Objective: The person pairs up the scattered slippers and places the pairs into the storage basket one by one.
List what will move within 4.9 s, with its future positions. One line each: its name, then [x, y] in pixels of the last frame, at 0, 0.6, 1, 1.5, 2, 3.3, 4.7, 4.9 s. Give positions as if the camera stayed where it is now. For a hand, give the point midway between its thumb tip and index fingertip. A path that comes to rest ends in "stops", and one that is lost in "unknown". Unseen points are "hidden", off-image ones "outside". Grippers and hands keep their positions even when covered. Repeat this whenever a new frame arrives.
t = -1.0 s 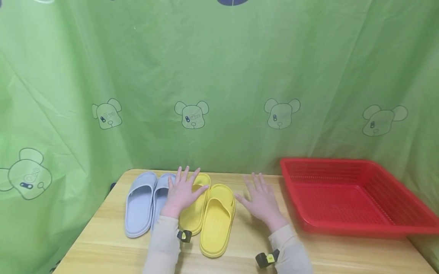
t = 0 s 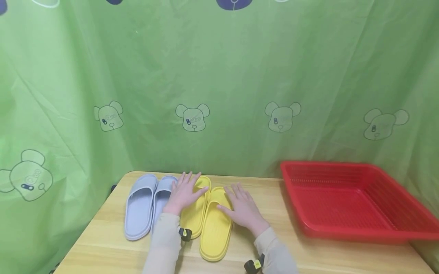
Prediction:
yellow slipper: [195, 207] [195, 207] [195, 207] [195, 207] [195, 210] [194, 204] [191, 197] [190, 195]
yellow slipper: [217, 223] [217, 223] [217, 223] [217, 224] [217, 224] [222, 220] [229, 209] [230, 206]
left hand: [215, 178] [217, 177] [219, 178] [219, 180] [219, 186] [216, 182] [200, 176] [198, 174]
right hand: [232, 194] [229, 196] [228, 197] [227, 196] [229, 194] [234, 191] [242, 183] [244, 182]

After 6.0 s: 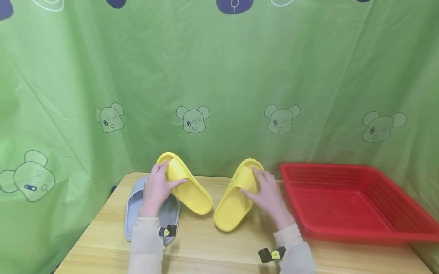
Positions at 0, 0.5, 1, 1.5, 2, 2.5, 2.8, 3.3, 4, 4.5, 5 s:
yellow slipper: [185, 183] [184, 180] [183, 178] [178, 175] [177, 174] [181, 173] [185, 172] [190, 172] [196, 174] stops
yellow slipper: [239, 195] [245, 188] [247, 183] [249, 179] [248, 176] [241, 176] [239, 175] [239, 173] [237, 174] stops
left hand: [189, 170] [186, 167] [183, 166] [177, 165] [176, 165] [180, 165] [183, 165] [189, 167] [195, 169] stops
right hand: [257, 177] [266, 174] [270, 172] [273, 170] [274, 170] [267, 171] [265, 172] [264, 172] [262, 173] stops

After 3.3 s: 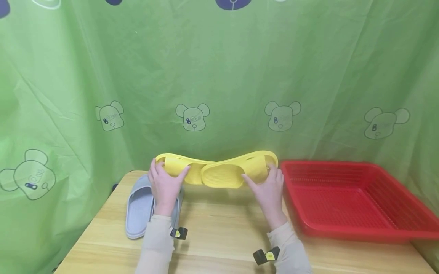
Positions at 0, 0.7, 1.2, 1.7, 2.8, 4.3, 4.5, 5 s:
yellow slipper: [190, 170] [196, 172] [196, 172] [197, 173] [199, 175] [199, 179] stops
yellow slipper: [239, 170] [237, 172] [237, 173] [237, 174] [233, 175] [222, 178] [222, 179] [222, 182]
left hand: [189, 165] [195, 167] [196, 168] [195, 169] [197, 170] [193, 171] stops
right hand: [264, 170] [262, 171] [261, 171] [261, 172] [255, 176] [239, 178] [238, 180] [241, 184]

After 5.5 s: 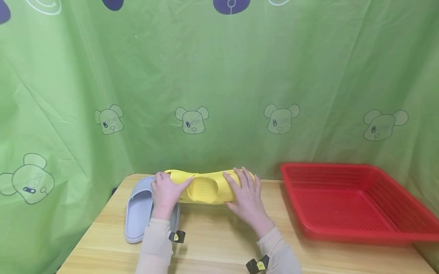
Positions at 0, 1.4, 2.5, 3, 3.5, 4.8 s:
yellow slipper: [198, 186] [196, 189] [200, 181] [202, 180] [207, 180] [212, 185]
yellow slipper: [220, 187] [219, 190] [223, 186] [227, 184] [231, 183] [235, 186]
left hand: [189, 175] [190, 178] [196, 172] [200, 169] [206, 175] [205, 185]
right hand: [236, 188] [240, 188] [242, 187] [246, 185] [250, 184] [255, 186]

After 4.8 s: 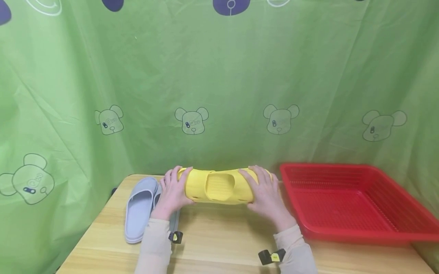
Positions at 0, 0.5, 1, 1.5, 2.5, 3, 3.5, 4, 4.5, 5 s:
yellow slipper: [212, 186] [213, 186] [213, 186] [215, 187] [216, 187] [216, 187] [215, 186] [216, 187] [219, 187] [223, 185]

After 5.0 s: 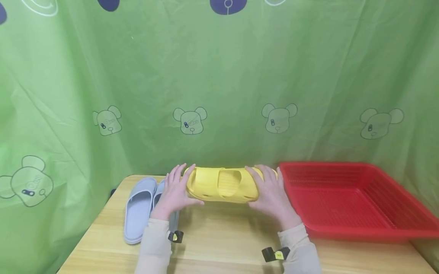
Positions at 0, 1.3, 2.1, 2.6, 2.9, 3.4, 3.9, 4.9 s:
yellow slipper: [222, 184] [249, 177] [276, 178] [295, 176] [304, 175] [318, 175] [331, 174] [336, 179]
yellow slipper: [241, 185] [270, 178] [300, 179] [320, 177] [330, 177] [345, 176] [359, 175] [361, 178]
left hand: [210, 183] [221, 174] [239, 182] [249, 190] [257, 192] [271, 193] unknown
right hand: [258, 184] [290, 176] [319, 177] [340, 175] [350, 175] [366, 174] [379, 172] [381, 174]

